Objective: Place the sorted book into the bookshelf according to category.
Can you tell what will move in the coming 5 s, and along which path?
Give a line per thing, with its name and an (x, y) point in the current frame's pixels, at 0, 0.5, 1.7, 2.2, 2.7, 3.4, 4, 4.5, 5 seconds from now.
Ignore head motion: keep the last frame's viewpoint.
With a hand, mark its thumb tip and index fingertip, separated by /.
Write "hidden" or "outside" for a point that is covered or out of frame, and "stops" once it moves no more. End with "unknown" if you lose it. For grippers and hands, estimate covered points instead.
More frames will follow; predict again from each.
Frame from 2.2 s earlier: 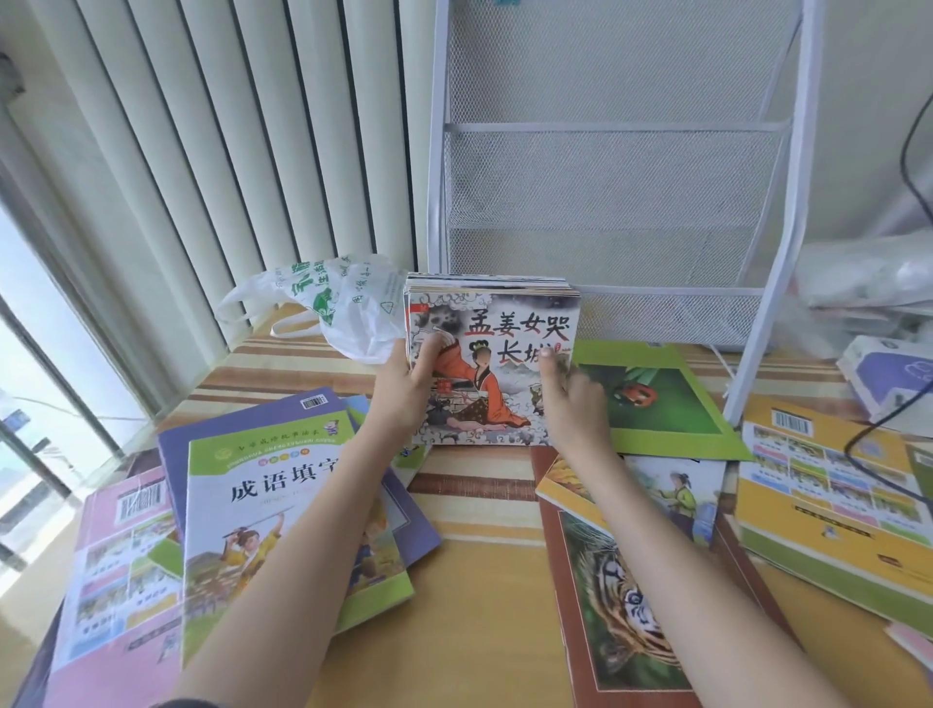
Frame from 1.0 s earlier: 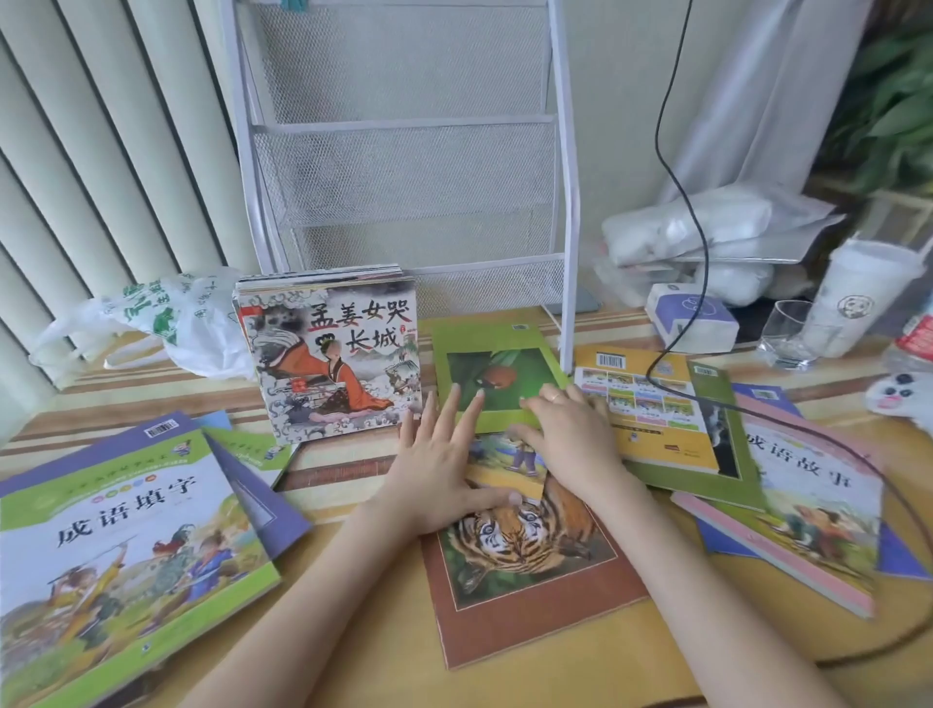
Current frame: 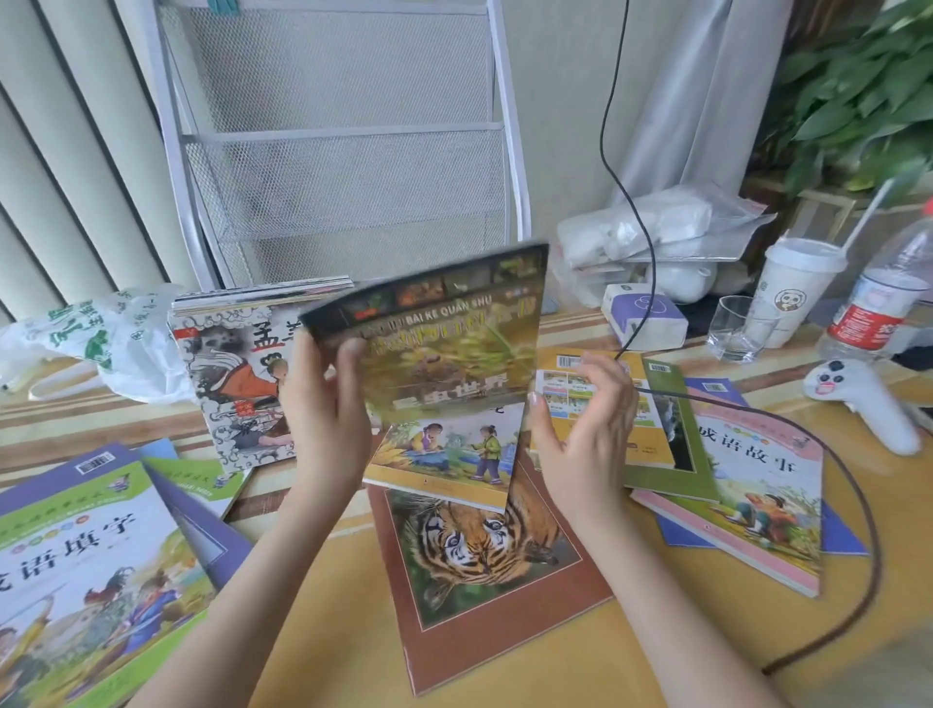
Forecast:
green insect book with ladybug back cover: (437, 336) (483, 463) (495, 494) (502, 526) (512, 580) stops
carnivore book with lion front and brown tiger back: (481, 562) (481, 562) (335, 472) (538, 483) (537, 486) (460, 381) (487, 475) (504, 474) (498, 453)
land animals book with camel cover and green back: (679, 435) (679, 435) (679, 435) (679, 435) (679, 435) (679, 435) (679, 435) (617, 460) (677, 430)
left hand: (344, 337)/(349, 335) (374, 421)/(373, 459) (285, 309)/(288, 325) (505, 360)/(516, 404) (500, 503)/(485, 401) (399, 383)/(397, 415) (428, 458)/(437, 469) (441, 457)/(407, 390) (626, 459)/(641, 408)
right hand: (539, 390)/(570, 363) (524, 406)/(523, 393) (518, 420)/(517, 407) unknown

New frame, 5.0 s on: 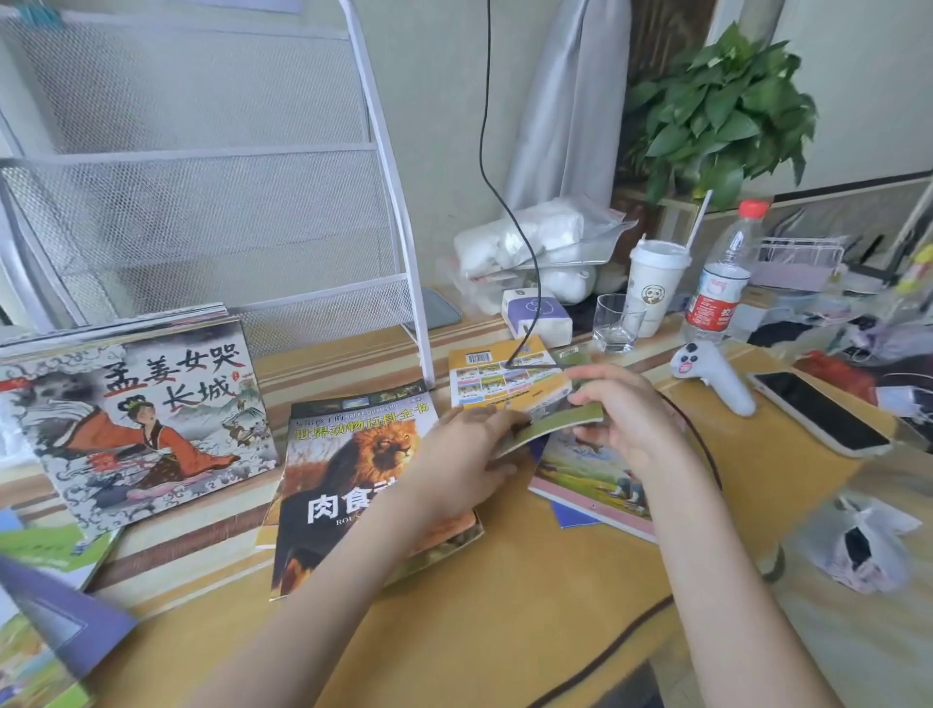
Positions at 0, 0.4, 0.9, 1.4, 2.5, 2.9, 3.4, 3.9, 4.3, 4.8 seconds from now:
land animals book with camel cover and green back: (551, 420) (559, 356) (552, 323) (409, 478) (181, 645) (181, 645) (181, 645) (181, 645) (181, 645) hidden
bird book with woodpecker cover and purple back: (58, 613) (58, 613) (58, 613) (58, 613) outside outside outside outside (45, 585) (390, 509)
green idiom crossword book: (26, 664) (26, 664) (26, 664) (26, 664) outside outside outside outside stops
left hand: (519, 454)/(528, 404) (519, 391)/(495, 403) (503, 280)/(484, 294) (300, 452)/(281, 451) (60, 699)/outside outside outside outside (23, 494)/outside (334, 465)/(298, 420)
right hand: (574, 400)/(564, 376) (604, 314)/(594, 322) (613, 294)/(611, 310) (468, 402)/(470, 368) outside/(29, 586) (23, 647)/(39, 594) (41, 517)/(14, 462) (1, 305)/outside (185, 392)/(261, 415) (431, 435)/(459, 400)

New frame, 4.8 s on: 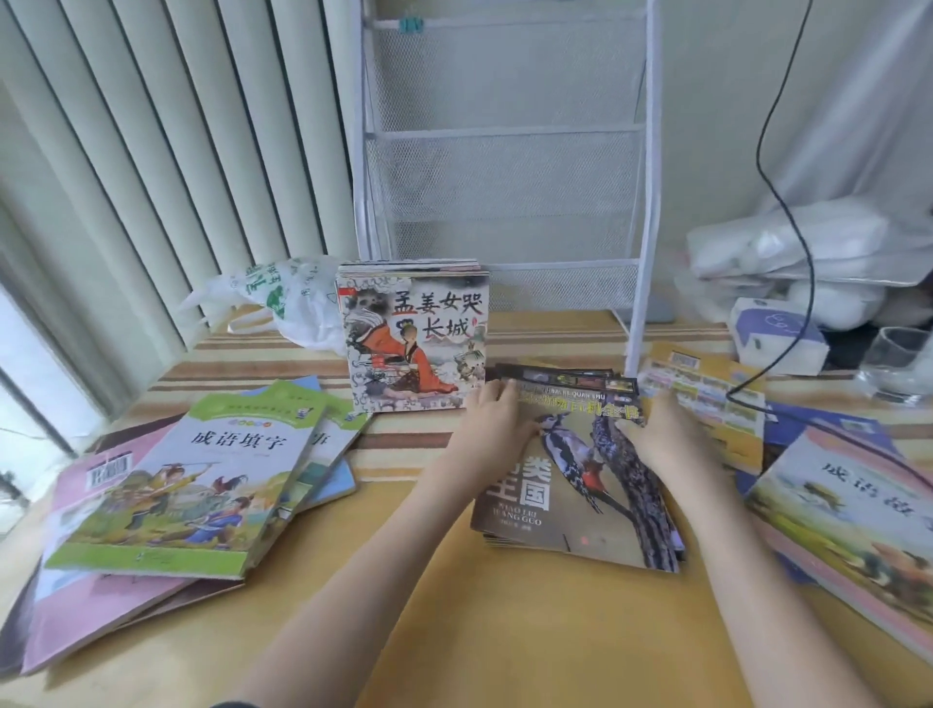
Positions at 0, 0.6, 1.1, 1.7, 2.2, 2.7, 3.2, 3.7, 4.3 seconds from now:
bird book with woodpecker cover and purple back: (576, 474) (518, 475) (518, 475) (518, 475) (518, 475) (518, 475) (518, 475) hidden hidden
reptile book with crocodile cover and maroon back: (22, 620) (22, 620) (22, 620) outside outside (103, 401) (343, 367) (583, 472) (565, 470)
green idiom crossword book: (204, 482) (233, 468) (261, 455) (223, 457) (279, 436) stops
green idiom story book: (324, 445) (287, 483) (221, 542) (211, 516) stops
left hand: (529, 420)/(507, 372) (257, 601)/(234, 459) (196, 424)/(210, 451) (40, 480)/(81, 476) outside (59, 376)/(62, 357) (308, 429)/(313, 387) (489, 421)/(534, 379) (509, 398)/(499, 399)
right hand: (623, 424)/(660, 398) (299, 453)/(317, 433) (279, 427)/(316, 403) (183, 533)/(200, 454) (90, 605)/(97, 509) (281, 335)/(235, 359) (448, 386)/(452, 362) (632, 399)/(625, 353) (601, 420)/(623, 377)

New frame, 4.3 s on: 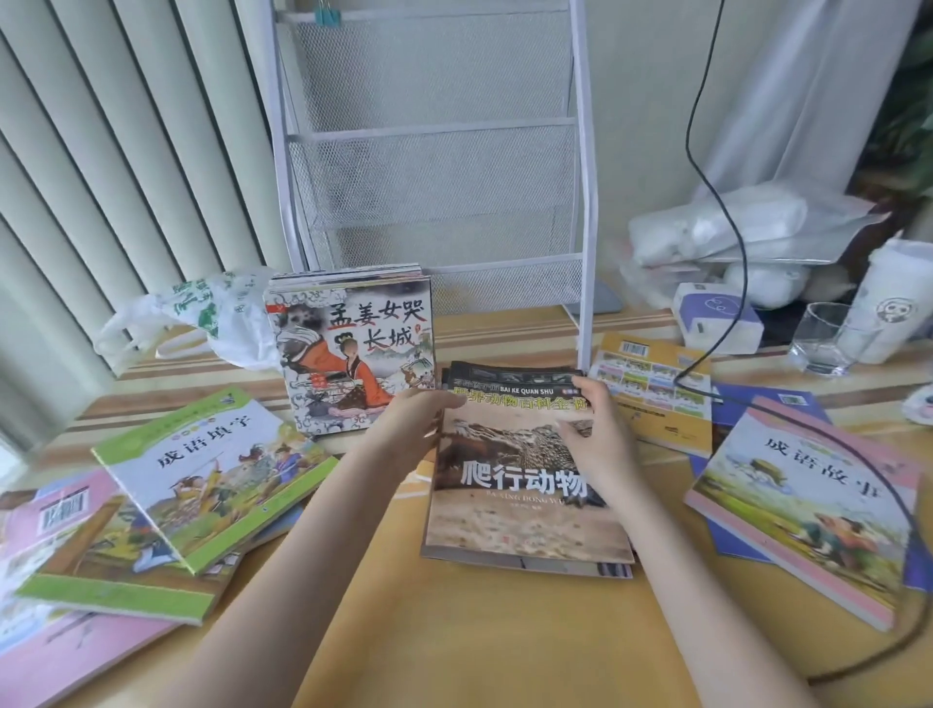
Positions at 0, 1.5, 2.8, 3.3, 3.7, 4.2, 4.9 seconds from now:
reptile book with crocodile cover and maroon back: (525, 474) (592, 489) (524, 428) (481, 441) (481, 424) (456, 428) (378, 488)
left hand: (463, 406)/(454, 407) (556, 444)/(538, 405) (486, 394)/(471, 371) (425, 330)/(435, 280) (444, 345)/(422, 324) (422, 406)/(396, 388) (341, 437)/(332, 455)
right hand: (557, 418)/(575, 373) (625, 422)/(635, 395) (594, 357)/(620, 338) (579, 339)/(550, 328) (550, 340)/(537, 338) (559, 338)/(532, 330) (529, 415)/(525, 411)

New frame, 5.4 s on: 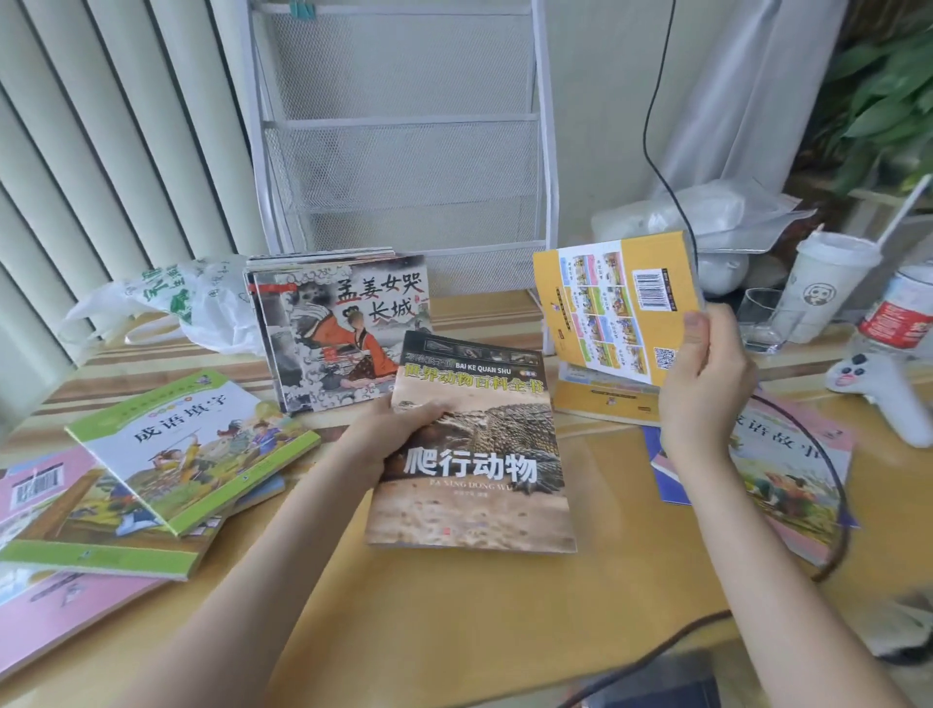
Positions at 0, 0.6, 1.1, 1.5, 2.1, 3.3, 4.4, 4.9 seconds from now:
Meng Jiangnu picture book with red-robed figures: (347, 333) (347, 333) (347, 333) (347, 333) (307, 323) (309, 339) stops
reptile book with crocodile cover and maroon back: (474, 445) (485, 445) (463, 467) (448, 475) stops
yellow idiom chain book: (620, 311) (652, 322) (560, 379) (536, 400) (497, 409) stops
green idiom crossword book: (194, 445) (194, 445) (194, 445) (194, 445) (194, 445) (181, 451) (62, 499) (71, 429)
green idiom story book: (95, 526) (95, 526) (95, 526) (95, 526) (95, 526) (95, 526) (60, 612) outside
left hand: (450, 406)/(435, 408) (459, 408)/(427, 396) (442, 421)/(429, 411) (406, 416)/(403, 398) (312, 361)/(309, 379) (172, 450)/(99, 452) outside (30, 426)/outside
right hand: (702, 312)/(680, 330) (730, 331)/(708, 346) (593, 399)/(579, 387) (537, 420)/(538, 437) (386, 337)/(414, 319) (253, 435)/(267, 422) (260, 409)/(255, 409) (99, 359)/(105, 340)

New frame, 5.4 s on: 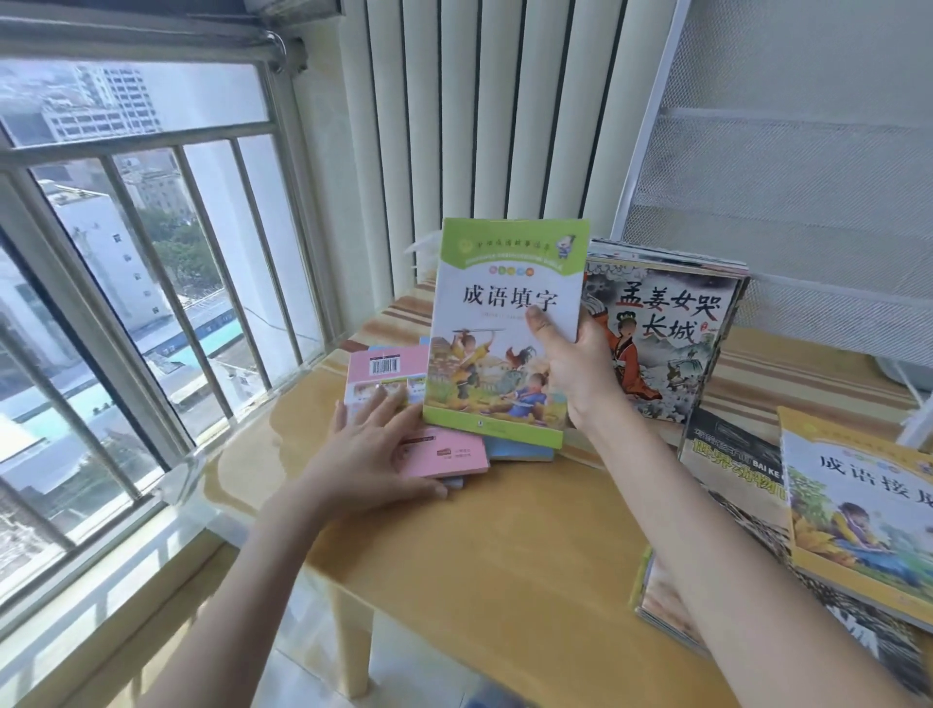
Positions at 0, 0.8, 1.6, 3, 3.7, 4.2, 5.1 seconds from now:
green idiom crossword book: (504, 330) (493, 324) (442, 349) (485, 444) (464, 424) (462, 488) (413, 478)
pink idiom crossword book: (408, 416) (328, 310) (339, 267) hidden hidden hidden hidden
light blue idiom story book: (518, 450) (518, 450) (518, 450) (493, 326) (343, 266) (442, 406) (420, 402)
left hand: (447, 491)/(424, 393) (315, 223)/(278, 262) (384, 293)/(380, 286) (432, 344)/(440, 368) (317, 249)/(320, 240) (416, 442)/(395, 438) (416, 376)/(403, 392)
right hand: (530, 305)/(532, 306) (520, 307)/(522, 297) (467, 337)/(502, 269) (511, 387)/(547, 378) (494, 376)/(519, 368) (514, 355)/(497, 393) (465, 388)/(477, 354)

